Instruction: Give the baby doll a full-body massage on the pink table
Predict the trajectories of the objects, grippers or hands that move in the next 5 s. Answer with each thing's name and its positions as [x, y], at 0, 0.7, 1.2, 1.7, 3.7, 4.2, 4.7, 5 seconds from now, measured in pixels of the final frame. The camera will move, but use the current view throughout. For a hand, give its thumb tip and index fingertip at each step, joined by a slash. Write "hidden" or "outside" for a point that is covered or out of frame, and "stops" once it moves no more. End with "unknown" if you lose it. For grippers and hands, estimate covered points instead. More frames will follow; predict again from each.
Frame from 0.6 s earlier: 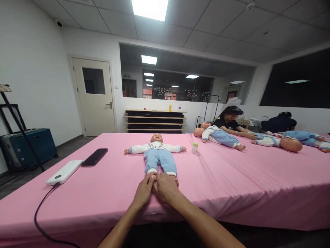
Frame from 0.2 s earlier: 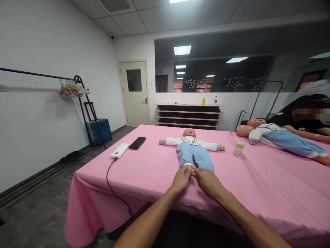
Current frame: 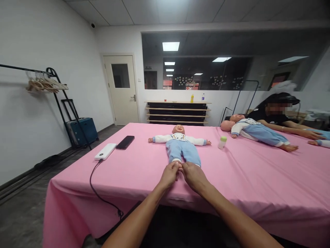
right hand: [182, 167]/[182, 168] [180, 169]/[181, 170] [183, 171]/[181, 169] [180, 170]/[180, 167] [180, 180]/[178, 170] [179, 177]/[175, 170] [180, 172]/[177, 168] [184, 171]/[180, 164]

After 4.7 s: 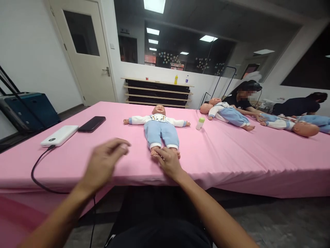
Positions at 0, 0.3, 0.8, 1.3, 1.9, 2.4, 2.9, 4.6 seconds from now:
left hand: [132, 147]/[132, 142] [158, 153]/[160, 144] [159, 152]/[162, 149] [157, 150]/[162, 147] [157, 153]/[159, 147] [156, 153]/[158, 146] [153, 153]/[155, 147] [154, 150]/[159, 147]
right hand: [156, 154]/[153, 150] [161, 153]/[156, 146] [160, 155]/[157, 150] [161, 153]/[155, 152] [156, 156]/[159, 152] stops

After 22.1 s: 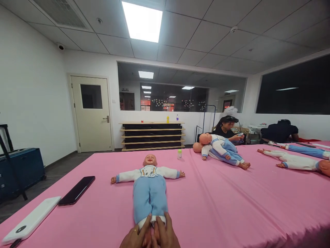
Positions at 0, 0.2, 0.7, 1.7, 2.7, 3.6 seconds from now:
left hand: [147, 238]/[151, 216] [145, 242]/[148, 218] [137, 245]/[140, 226] [156, 206]/[155, 194] [161, 211]/[166, 199] [162, 209]/[167, 199]
right hand: [153, 234]/[156, 218] [156, 238]/[156, 220] [158, 239]/[159, 219] [158, 241]/[161, 218] [166, 241]/[161, 234] [164, 235]/[168, 240]

